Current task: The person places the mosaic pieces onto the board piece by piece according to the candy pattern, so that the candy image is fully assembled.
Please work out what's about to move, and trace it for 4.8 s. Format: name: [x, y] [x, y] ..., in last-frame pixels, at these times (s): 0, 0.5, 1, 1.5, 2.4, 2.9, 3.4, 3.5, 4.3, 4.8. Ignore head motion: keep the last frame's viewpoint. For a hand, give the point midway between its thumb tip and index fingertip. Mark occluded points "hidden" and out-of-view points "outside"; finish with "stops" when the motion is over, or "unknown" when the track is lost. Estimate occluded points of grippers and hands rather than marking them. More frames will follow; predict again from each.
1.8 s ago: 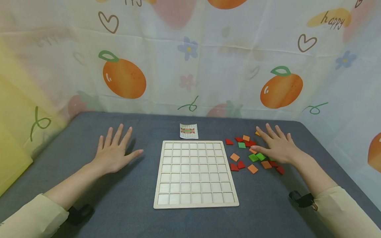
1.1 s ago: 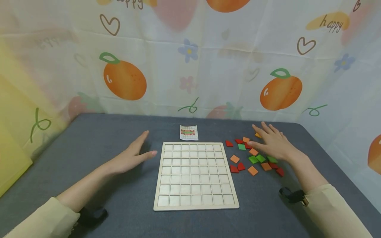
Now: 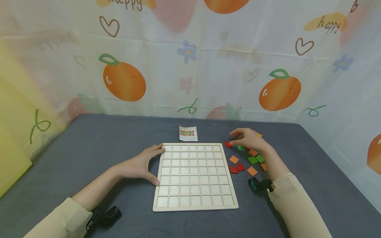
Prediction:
red quarter-circle tile: [229, 144] [228, 143] [228, 143] [227, 142] [227, 142] [224, 142] [219, 147] [218, 150] [220, 160] [220, 162]
right hand: [225, 139] [223, 142] [222, 144] [222, 144] [222, 142] [219, 141] [214, 146] [213, 148] [215, 157] [215, 159]

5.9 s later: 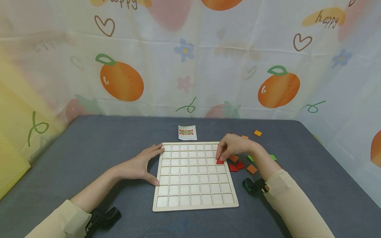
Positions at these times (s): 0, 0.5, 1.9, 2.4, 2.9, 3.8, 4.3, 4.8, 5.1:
orange square tile: [234, 158] [234, 158] [234, 158] [233, 158] [233, 158] [234, 156] [228, 156] [223, 162] [223, 167]
right hand: [215, 159] [215, 157] [229, 155] [229, 157] [230, 158] [228, 155] [222, 154] [218, 160] [217, 163]

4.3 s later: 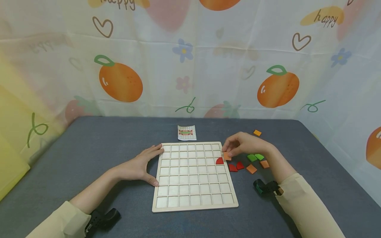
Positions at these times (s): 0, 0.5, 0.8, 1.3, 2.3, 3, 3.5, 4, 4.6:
orange square tile: [227, 156] [222, 163] [222, 167] stops
right hand: [222, 154] [217, 160] [216, 163] [217, 166] [217, 166] [222, 162] [227, 164] [228, 166] [228, 168]

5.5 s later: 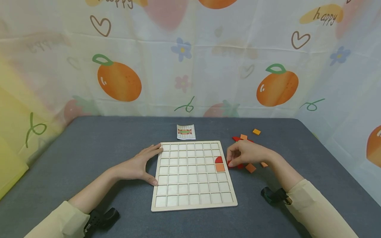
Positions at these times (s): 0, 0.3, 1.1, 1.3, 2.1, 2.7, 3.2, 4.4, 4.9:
red quarter-circle tile: [230, 165] [229, 162] [223, 166] [222, 168] [222, 171] [222, 176] stops
right hand: [225, 164] [224, 161] [219, 166] [218, 167] [216, 170] [215, 174] [215, 174] [223, 151] [234, 145]

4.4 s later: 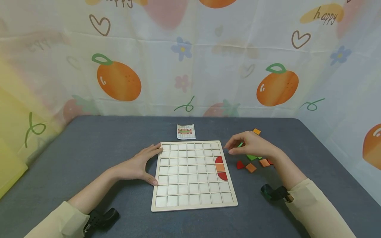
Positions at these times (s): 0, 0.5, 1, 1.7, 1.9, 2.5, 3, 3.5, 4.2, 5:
red quarter-circle tile: [236, 139] [236, 139] [236, 139] [236, 139] [235, 139] [234, 139] [233, 139] [230, 138] [220, 142] [211, 150]
right hand: [224, 150] [235, 145] [239, 137] [230, 138] [230, 139] [229, 139] [228, 138] [225, 135] [214, 139] [206, 148]

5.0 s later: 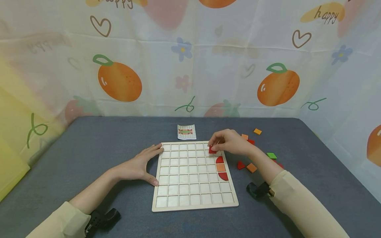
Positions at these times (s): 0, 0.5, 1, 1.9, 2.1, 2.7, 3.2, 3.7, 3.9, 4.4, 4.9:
red quarter-circle tile: [212, 150] [209, 157] [211, 168] [212, 176] stops
right hand: [206, 148] [203, 155] [205, 165] [210, 173] [210, 173] [210, 174] [208, 164] [220, 143] [230, 135] [243, 133] [244, 139]

